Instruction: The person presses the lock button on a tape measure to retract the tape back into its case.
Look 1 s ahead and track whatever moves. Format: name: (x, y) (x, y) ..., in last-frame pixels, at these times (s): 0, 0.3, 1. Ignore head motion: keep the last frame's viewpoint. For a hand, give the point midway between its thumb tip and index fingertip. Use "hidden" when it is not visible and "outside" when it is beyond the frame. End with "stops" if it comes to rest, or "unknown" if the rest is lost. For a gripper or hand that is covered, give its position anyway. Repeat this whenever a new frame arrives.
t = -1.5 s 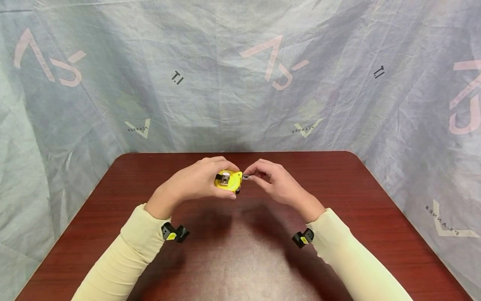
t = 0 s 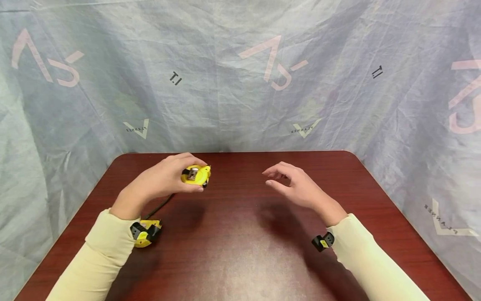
yellow tape measure: (196, 176) (174, 174) (144, 190)
left hand: (205, 179) (183, 177) (152, 191)
right hand: (266, 180) (281, 183) (311, 189)

